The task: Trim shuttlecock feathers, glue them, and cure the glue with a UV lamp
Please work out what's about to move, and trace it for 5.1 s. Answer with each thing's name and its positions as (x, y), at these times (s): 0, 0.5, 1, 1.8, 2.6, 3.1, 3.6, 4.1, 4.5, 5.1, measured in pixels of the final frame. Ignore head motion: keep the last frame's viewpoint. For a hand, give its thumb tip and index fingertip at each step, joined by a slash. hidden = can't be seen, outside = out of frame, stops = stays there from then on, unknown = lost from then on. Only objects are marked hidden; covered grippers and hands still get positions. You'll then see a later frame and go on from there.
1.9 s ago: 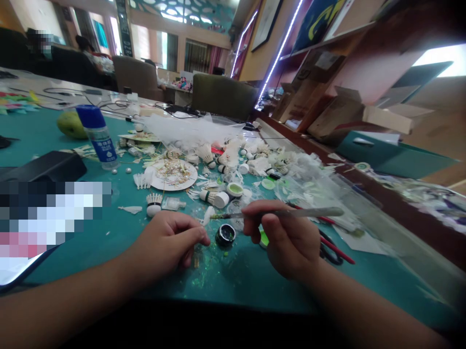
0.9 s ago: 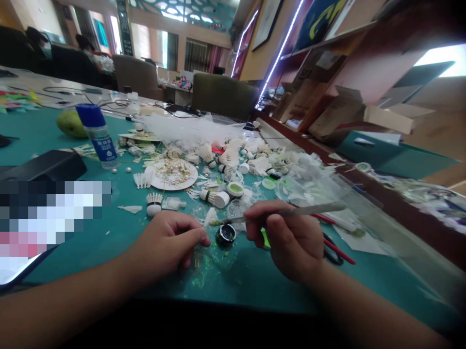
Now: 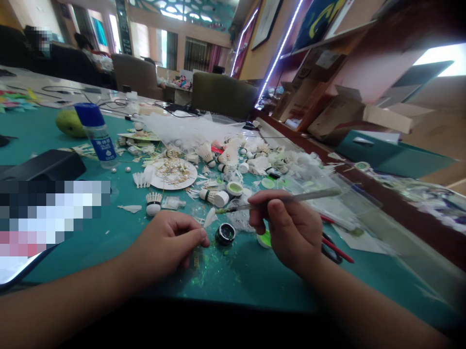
right hand: (269, 201)/(250, 202) (266, 211)/(246, 210) (266, 207)/(246, 208) stops

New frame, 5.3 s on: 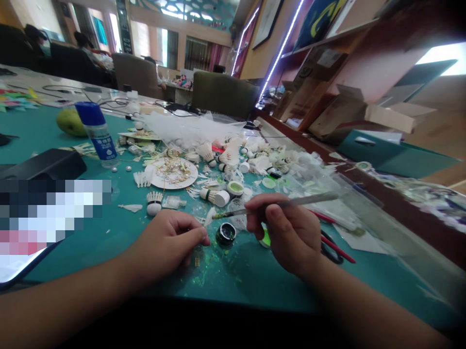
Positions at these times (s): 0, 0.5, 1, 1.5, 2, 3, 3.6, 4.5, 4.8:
thin gray paintbrush: (275, 206) (275, 206) (277, 209) (281, 206) (275, 204) (252, 208) (252, 210) (250, 206) (248, 205)
trimmed white feather piece: (210, 216) (210, 216) (210, 217) (210, 216) (211, 216) (210, 214) (194, 218) (67, 258) (82, 248)
left hand: (210, 229)/(210, 246) (209, 229)/(209, 246) (209, 229)/(210, 246) (209, 230)/(210, 246) (208, 232)/(208, 247) (210, 227)/(210, 243) (189, 193)/(200, 211) (61, 278)/(76, 295) (68, 274)/(84, 288)
right hand: (267, 207)/(248, 206) (270, 207)/(249, 206) (269, 211)/(248, 207) (271, 206)/(251, 205) (265, 206)/(246, 206) (257, 200)/(241, 195) (247, 203)/(247, 203) (241, 195)/(250, 199) (240, 195)/(250, 199)

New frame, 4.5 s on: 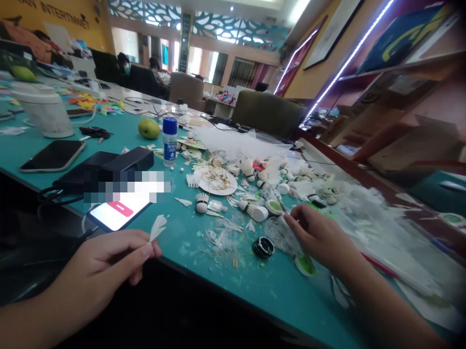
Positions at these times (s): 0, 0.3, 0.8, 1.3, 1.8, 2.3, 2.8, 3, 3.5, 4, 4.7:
trimmed white feather piece: (157, 228) (160, 224) (157, 229) (130, 205) (143, 214) (153, 227) (150, 223) (143, 218) (157, 231) (233, 212) (229, 225)
piece of clear tape: hidden hidden hidden hidden hidden (155, 273) (156, 265) (176, 245) (182, 270) (250, 216) (233, 228)
left hand: (155, 240)/(159, 256) (152, 240)/(159, 254) (146, 249)/(149, 265) (124, 225)/(138, 232) (139, 232)/(150, 247) (153, 245)/(161, 259) (148, 242)/(159, 253) (136, 247)/(150, 257) (153, 263)/(167, 271) (236, 228)/(231, 250) (225, 239)/(225, 252)
right hand: (284, 216)/(292, 222) (282, 216)/(292, 223) (290, 215)/(293, 204) (158, 271)/(158, 226) (176, 253)/(166, 248) (174, 284)/(153, 281) (178, 273)/(167, 262) (196, 234)/(186, 220) (175, 269)/(193, 269) (260, 222)/(260, 224) (241, 226)/(242, 230)

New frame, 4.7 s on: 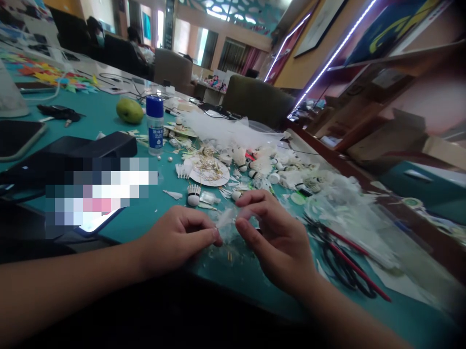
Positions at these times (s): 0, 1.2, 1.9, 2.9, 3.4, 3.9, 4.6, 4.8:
thin gray paintbrush: (284, 216) (284, 216) (284, 216) (284, 216) (287, 219) (294, 215) (277, 204) (266, 206)
right hand: (238, 220)/(239, 225) (238, 217)/(241, 225) (237, 216)/(247, 226) (283, 194)/(295, 207) (275, 205)/(289, 217) (283, 191)/(290, 203) (280, 181)/(267, 197) (270, 184)/(259, 200)

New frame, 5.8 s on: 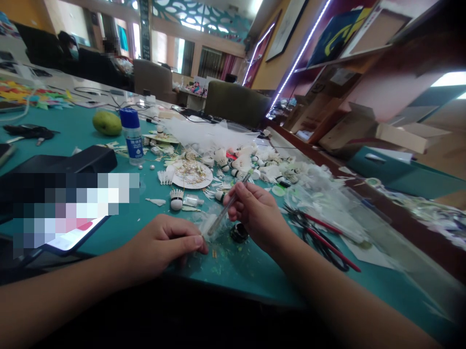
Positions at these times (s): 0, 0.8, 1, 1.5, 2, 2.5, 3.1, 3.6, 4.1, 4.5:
thin gray paintbrush: (232, 202) (235, 198) (229, 201) (231, 201) (234, 196) (235, 196) (228, 201) (238, 189) (241, 187) (234, 196)
right hand: (235, 180)/(229, 197) (239, 177)/(234, 192) (231, 184)/(225, 198) (237, 180)/(230, 196) (239, 177)/(232, 190) (240, 178)/(233, 192) (231, 183)/(225, 199) (244, 175)/(237, 185) (245, 172)/(240, 184) (236, 179)/(233, 193)

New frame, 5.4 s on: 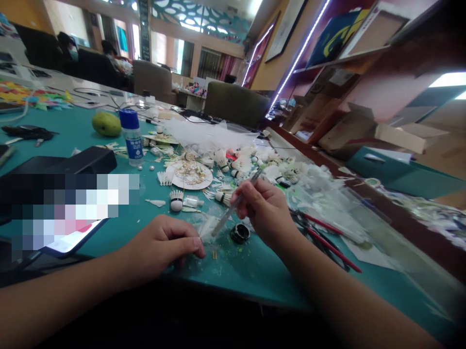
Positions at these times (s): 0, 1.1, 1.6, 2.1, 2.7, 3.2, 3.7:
thin gray paintbrush: (239, 200) (233, 199) (234, 195) (278, 169) (262, 187) hidden hidden
right hand: (242, 180)/(238, 194) (237, 181)/(230, 197) (237, 180)/(232, 194) (282, 156)/(265, 157) (252, 189)/(252, 194) (255, 182)/(249, 182) (335, 224)/(338, 223)

